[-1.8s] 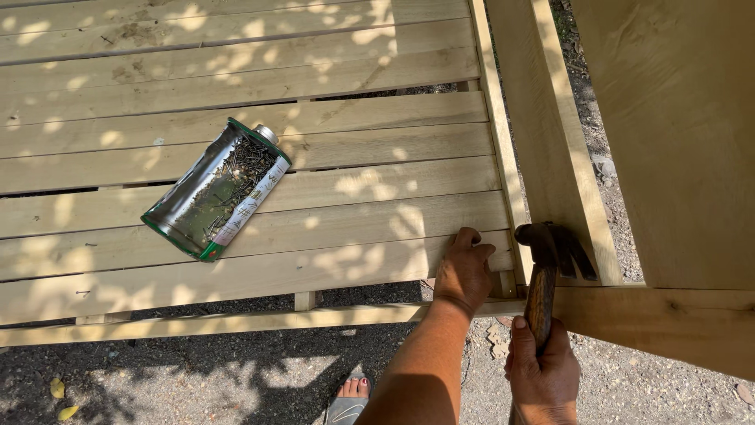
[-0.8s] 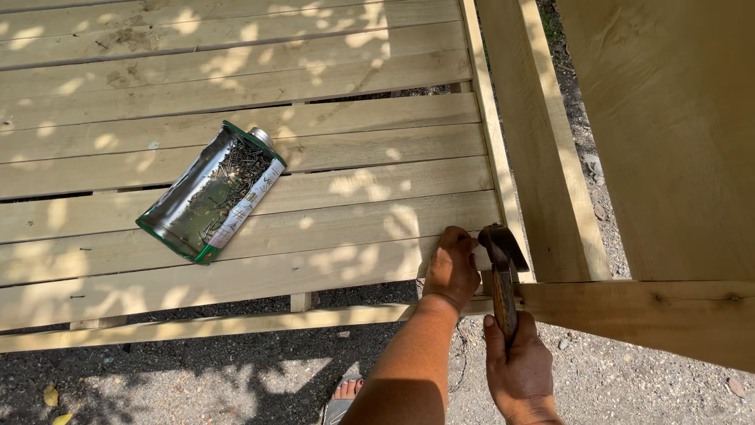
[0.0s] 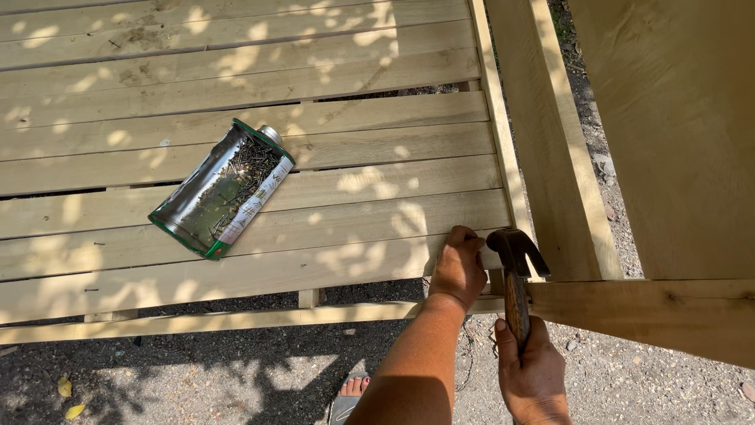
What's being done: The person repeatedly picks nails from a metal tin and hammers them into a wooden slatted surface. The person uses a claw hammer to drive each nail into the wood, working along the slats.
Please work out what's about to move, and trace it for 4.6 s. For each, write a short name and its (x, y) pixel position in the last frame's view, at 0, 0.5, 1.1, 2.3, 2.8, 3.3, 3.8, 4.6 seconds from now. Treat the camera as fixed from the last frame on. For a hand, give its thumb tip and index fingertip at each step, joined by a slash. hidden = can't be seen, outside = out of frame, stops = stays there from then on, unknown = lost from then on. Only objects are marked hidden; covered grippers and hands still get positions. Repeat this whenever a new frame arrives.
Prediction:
claw hammer with wooden handle: (516, 284) (541, 289) (519, 271) (333, 257) (295, 212) (350, 220) (376, 231) (392, 250)
green cut-open metal tin of nails: (223, 189) (223, 189) (223, 189) (259, 186) (214, 156) (199, 152) (180, 151) (180, 151)
small metal nail: hidden hidden hidden hidden hidden hidden (297, 189) (354, 229)
left hand: (475, 256)/(485, 247) (477, 252)/(485, 244) (474, 253)/(485, 243) (302, 212)/(302, 199) (229, 171)/(233, 170) (232, 172)/(231, 169) (295, 187)/(299, 184) (351, 233)/(353, 231)
right hand: (505, 324)/(514, 334) (518, 326)/(526, 338) (504, 308)/(512, 321) (332, 288)/(350, 305) (291, 242)/(310, 258) (339, 249)/(354, 273) (367, 263)/(381, 287) (384, 282)/(402, 302)

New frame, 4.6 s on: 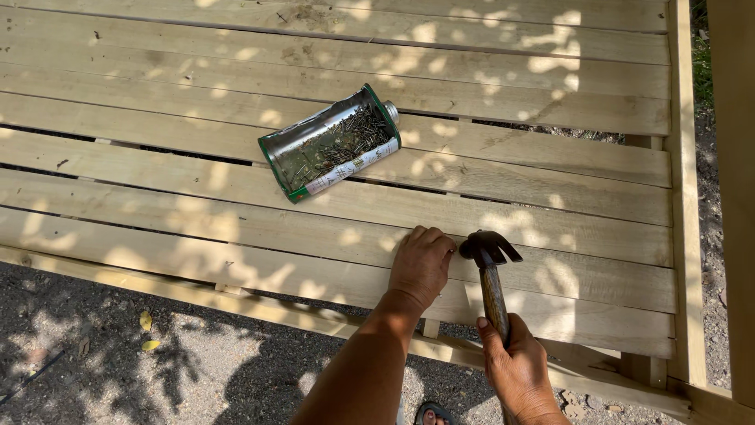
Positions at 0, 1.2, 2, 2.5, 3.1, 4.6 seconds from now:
claw hammer with wooden handle: (491, 282) (479, 270) (494, 261) (492, 271) (501, 279) (497, 276)
left hand: (450, 252)/(452, 252) (450, 248)/(449, 248) (433, 247)/(439, 249) (432, 242)/(436, 245) (432, 245)/(438, 246) (428, 258)/(445, 242)
right hand: (478, 315)/(488, 338) (476, 314)/(487, 328) (485, 302)/(496, 319) (482, 306)/(498, 318) (491, 315)/(500, 331) (478, 290)/(476, 299)

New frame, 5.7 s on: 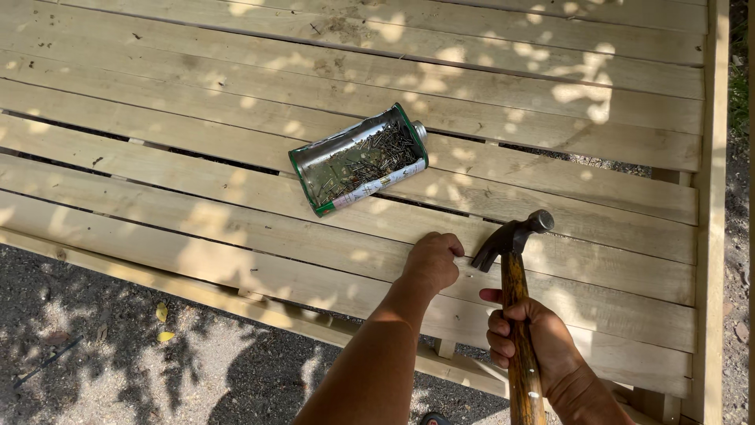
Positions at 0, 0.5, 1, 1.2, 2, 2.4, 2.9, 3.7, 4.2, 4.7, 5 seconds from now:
claw hammer with wooden handle: (514, 287) (496, 275) (480, 261) (512, 266) (511, 267) (579, 268) (584, 294) (537, 279) (514, 305) (518, 310) (510, 304)
left hand: (446, 266)/(459, 256) (461, 275)/(465, 252) (466, 288)/(455, 245) (472, 302)/(436, 247) (467, 300)/(439, 243) (469, 303)/(440, 244) (470, 280)/(474, 256) (462, 274)/(468, 254) (468, 256)/(470, 256) (460, 258)/(464, 259) (462, 261)/(464, 261)
right hand: (508, 307)/(482, 296) (517, 284)/(481, 288) (482, 263)/(471, 272) (538, 258)/(506, 260) (524, 262)/(508, 264) (615, 262)/(618, 257) (621, 291)/(627, 287) (539, 302)/(514, 312) (499, 341)/(496, 351) (503, 342)/(497, 349) (488, 353)/(499, 358)

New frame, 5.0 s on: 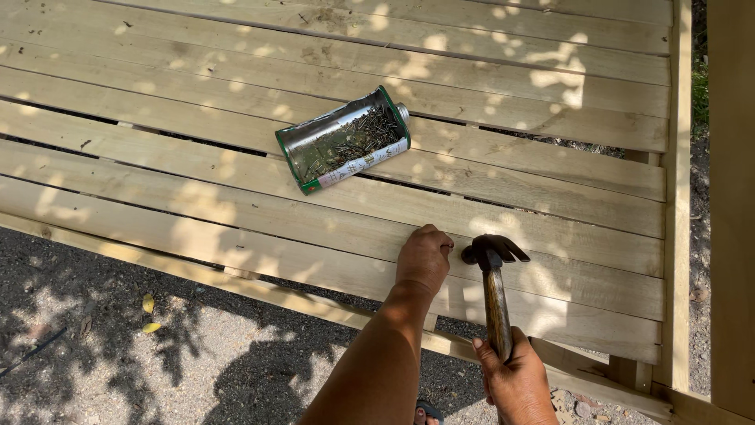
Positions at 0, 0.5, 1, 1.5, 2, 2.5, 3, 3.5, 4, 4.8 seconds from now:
claw hammer with wooden handle: (494, 288) (479, 279) (490, 274) (477, 268) (494, 268) (479, 279) (460, 240) (437, 224) (438, 212) (467, 233)
green cut-open metal tin of nails: (343, 139) (343, 139) (343, 139) (343, 139) (343, 139) (343, 139) (343, 139) (355, 147) (357, 159) (344, 144)
left hand: (448, 248)/(450, 249) (444, 249)/(445, 250) (446, 248)/(448, 248) (434, 252)/(434, 244) (429, 252)/(434, 252) (434, 256)/(436, 253) (417, 202)/(420, 202) (374, 175)/(378, 167) (393, 182)/(402, 175) (378, 135)/(378, 127)
right hand: (473, 336)/(484, 341) (467, 333)/(486, 336) (472, 325)/(490, 335) (472, 320)/(488, 331) (479, 319)/(494, 326) (475, 330)/(483, 328) (437, 294)/(446, 298) (416, 273)/(425, 278) (415, 258)/(425, 268) (438, 279)/(445, 290)

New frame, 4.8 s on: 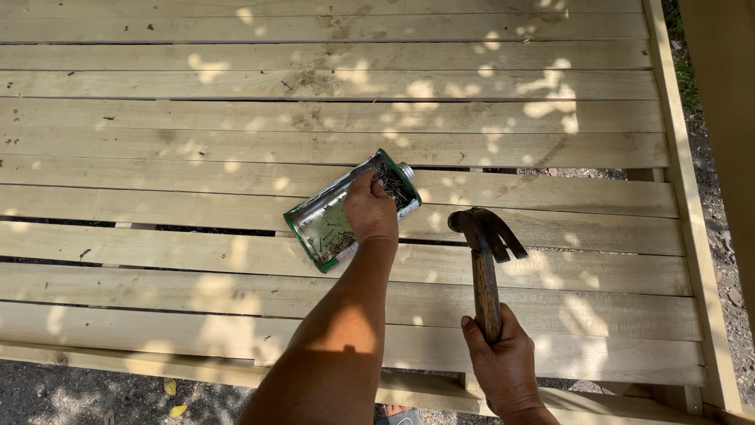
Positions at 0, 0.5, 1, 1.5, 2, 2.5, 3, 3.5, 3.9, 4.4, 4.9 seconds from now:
claw hammer with wooden handle: (484, 267) (555, 296) (639, 340) (646, 345) (640, 378) (631, 380) (622, 385) (644, 368) (645, 361) (664, 361) (676, 368)
small metal nail: hidden (511, 229) (590, 283) (620, 301) (637, 309) (640, 310) (640, 317) hidden hidden hidden hidden
left hand: (376, 180)/(375, 172) (515, 238)/(514, 235) (591, 283)/(600, 285) (624, 299)/(615, 306) (638, 307)/(635, 309) (642, 306)/(637, 307) (645, 312)/(637, 315) (638, 314)/(641, 319) (638, 316)/(631, 318) (604, 313)/(611, 307) (603, 311)/(607, 301)
right hand: (464, 319)/(473, 328) (525, 349)/(535, 360) (597, 389)/(604, 397) (619, 395)/(635, 392) outside (585, 424)/outside outside/(590, 424) (600, 413)/(614, 416) (606, 408)/(631, 407) (617, 411)/(636, 411) (625, 405)/(642, 407)

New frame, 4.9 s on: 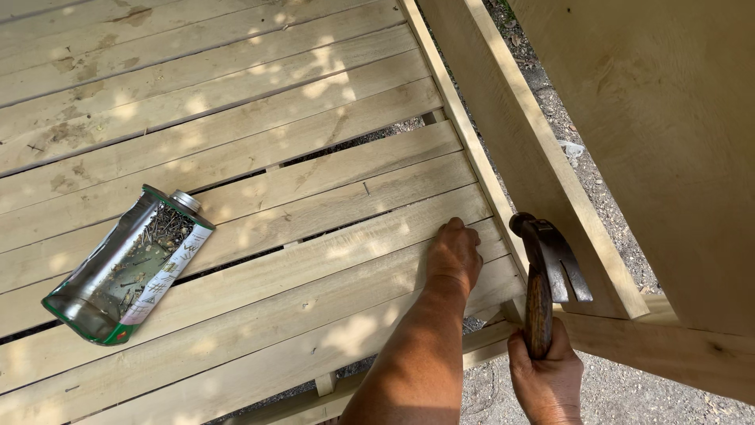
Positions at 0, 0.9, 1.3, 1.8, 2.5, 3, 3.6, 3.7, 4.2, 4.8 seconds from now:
claw hammer with wooden handle: (540, 280) (527, 264) (504, 259) (418, 249) (380, 228) (417, 210) (421, 209) (415, 210) (323, 257) (261, 285)
green cut-open metal tin of nails: (130, 266) (130, 266) (130, 266) (130, 266) (130, 266) (130, 266) (130, 266) (130, 266) (160, 258) (183, 212)
left hand: (474, 254)/(475, 243) (466, 253)/(474, 246) (449, 257)/(461, 248) (332, 250)/(339, 243) (338, 230)/(341, 224) (395, 202)/(392, 206) (396, 213)/(382, 201) (376, 218)/(368, 206) (262, 287)/(254, 269) (172, 283)/(170, 277)
right hand: (513, 332)/(528, 326) (512, 327)/(521, 323) (494, 326)/(499, 322) (412, 312)/(419, 308) (373, 288)/(380, 286) (406, 273)/(415, 272) (419, 269)/(427, 266) (415, 271)/(423, 269) (336, 313)/(346, 312) (270, 343)/(279, 339)

